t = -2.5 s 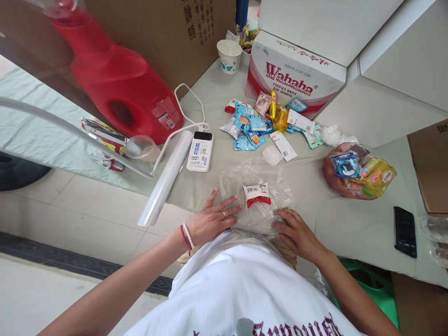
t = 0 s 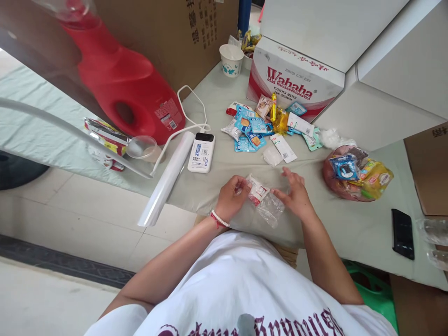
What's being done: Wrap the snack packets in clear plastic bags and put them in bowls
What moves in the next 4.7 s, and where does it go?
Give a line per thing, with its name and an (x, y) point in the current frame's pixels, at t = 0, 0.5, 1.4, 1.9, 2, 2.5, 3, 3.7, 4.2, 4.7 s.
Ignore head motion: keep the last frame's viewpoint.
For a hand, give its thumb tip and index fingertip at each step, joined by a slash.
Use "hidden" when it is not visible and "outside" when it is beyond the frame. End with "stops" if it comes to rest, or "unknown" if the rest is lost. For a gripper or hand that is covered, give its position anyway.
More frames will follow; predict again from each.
red and white snack packet: (258, 192) (256, 196) (266, 191) (349, 185) (413, 166) (368, 164) (371, 166) stops
clear plastic bag: (265, 200) (257, 200) (265, 192) (346, 185) (407, 165) (366, 165) (371, 166) stops
left hand: (250, 186)/(247, 186) (246, 190)/(250, 187) (257, 202)/(261, 194) (249, 214)/(257, 197) (245, 213)/(253, 202) (237, 218)/(250, 214) (238, 211)/(247, 215) stops
right hand: (275, 187)/(279, 173) (257, 226)/(252, 218) (268, 208)/(255, 203) (349, 195)/(354, 183) (398, 177)/(421, 163) (374, 168)/(368, 156) (308, 155)/(301, 155) (321, 119)/(326, 122) unknown

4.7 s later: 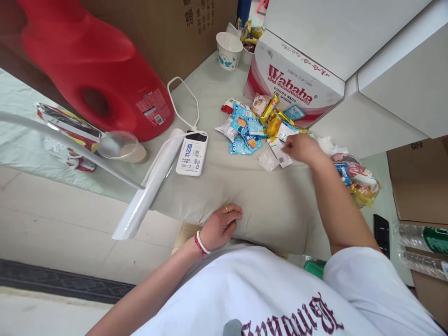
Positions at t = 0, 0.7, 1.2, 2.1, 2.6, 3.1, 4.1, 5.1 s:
clear plastic bag: hidden (264, 187) (263, 200) (270, 206) (268, 203) (270, 193) (265, 191) (268, 187)
left hand: (234, 220)/(243, 223) (257, 188)/(252, 192) (264, 203)/(262, 210) (269, 202)/(265, 205) (263, 190)/(256, 193) (248, 173)/(254, 184) (267, 198)/(266, 199) (271, 183)/(267, 189)

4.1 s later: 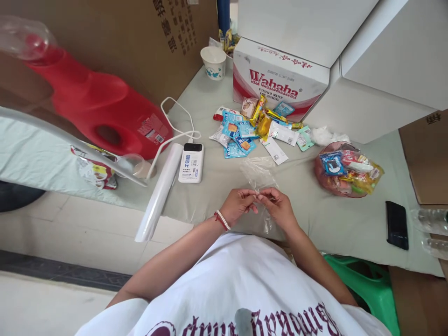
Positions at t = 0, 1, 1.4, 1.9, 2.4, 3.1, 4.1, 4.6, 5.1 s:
clear plastic bag: (260, 189) (269, 168) (264, 175) (261, 183) (269, 189) (265, 185) (263, 191) (266, 202) (266, 202)
yellow snack packet: (263, 125) (263, 125) (263, 125) (263, 125) (263, 125) (263, 125) (263, 125) (263, 124) (358, 148)
left hand: (260, 196)/(260, 197) (262, 182)/(261, 188) (258, 177)/(254, 182) (226, 176)/(220, 178) (240, 198)/(251, 201) (242, 207)/(250, 211) (211, 213)/(227, 215) (245, 196)/(254, 196) (262, 186)/(261, 192)
right hand: (258, 196)/(259, 196) (266, 182)/(264, 183) (261, 180)/(261, 182) (289, 179)/(293, 183) (288, 182)/(290, 186) (294, 177)/(297, 181) (299, 210)/(298, 203) (262, 129)/(275, 126) (337, 163)/(352, 144)

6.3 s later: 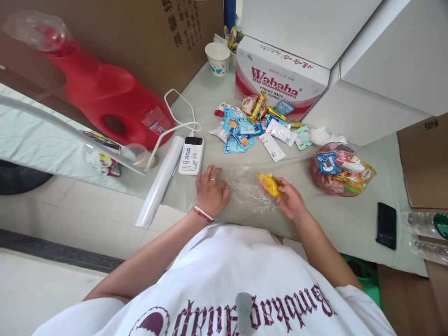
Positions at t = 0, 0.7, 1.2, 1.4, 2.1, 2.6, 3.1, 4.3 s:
clear plastic bag: (249, 191) (249, 191) (249, 191) (249, 191) (254, 174) (248, 176) (256, 184) (365, 182)
yellow snack packet: (269, 185) (263, 175) (256, 185) (256, 185) (256, 185) (249, 180) (254, 183) (360, 181)
left hand: (227, 187)/(227, 188) (224, 199)/(236, 183) (232, 211)/(250, 202) (230, 204)/(234, 201) (238, 173)/(228, 157) (234, 174)/(231, 176) (252, 182)/(256, 176) (257, 214)/(269, 204)
right hand: (276, 190)/(271, 182) (272, 180)/(265, 166) (273, 218)/(271, 200) (280, 214)/(275, 210) (257, 159)/(261, 150) (250, 199)/(239, 185) (269, 187)/(269, 180) (363, 189)/(372, 181)

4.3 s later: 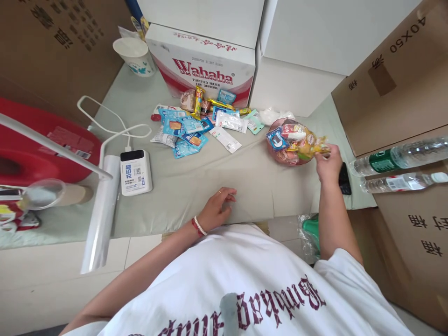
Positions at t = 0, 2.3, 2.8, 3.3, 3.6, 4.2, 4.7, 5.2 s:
clear plastic bag: (312, 147) (294, 138) (298, 136) (304, 129) (309, 126) (337, 110) (332, 105) (332, 105)
yellow snack packet: (312, 147) (296, 139) (298, 136) (304, 129) (309, 126) (337, 110) (334, 105) (334, 105)
red bowl of wrapped snacks: (290, 143) (281, 141) (291, 141) (302, 142) (309, 139) (338, 122) (333, 118) (333, 118)
clear plastic bag: hidden hidden hidden (286, 118) (286, 118) (286, 118) (286, 118) (277, 135)
left hand: (228, 209)/(237, 195) (283, 138)/(264, 134) unknown
right hand: (315, 153)/(321, 145) (303, 131)/(302, 139) (319, 132)/(323, 126) (282, 158)/(286, 150) (296, 152)/(296, 153) (336, 142)/(335, 140) (297, 130)/(294, 129) (275, 138)/(279, 142)

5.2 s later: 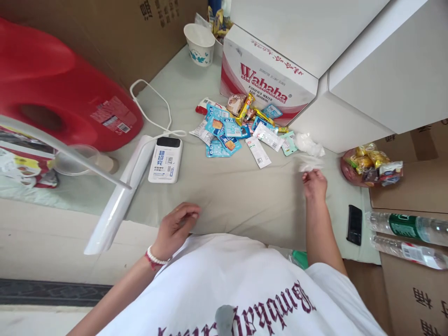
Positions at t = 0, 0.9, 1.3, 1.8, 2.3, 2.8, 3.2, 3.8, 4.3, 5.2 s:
clear plastic bag: (310, 165) (238, 186) (248, 188) (250, 185) (243, 194) (240, 196) (239, 187) (248, 186) (252, 180) (246, 193)
small folded clear plastic bag: hidden (278, 171) (278, 159) stops
left hand: (197, 214)/(201, 214) (233, 186)/(233, 189) (234, 186)/(230, 190) (225, 186)/(219, 192) (227, 197)/(224, 193) (231, 187)/(223, 189) (203, 163)/(196, 169) (224, 188)/(216, 187) (237, 191)/(239, 177) (223, 204)/(225, 181)
right hand: (307, 168)/(309, 173) (280, 183)/(281, 178) (260, 188)/(260, 189) (286, 186)/(292, 178) (256, 186)/(257, 190) (248, 196)/(247, 191) (271, 184)/(274, 186) (275, 178)/(279, 180) (257, 205)/(255, 191) (258, 123)/(258, 114)

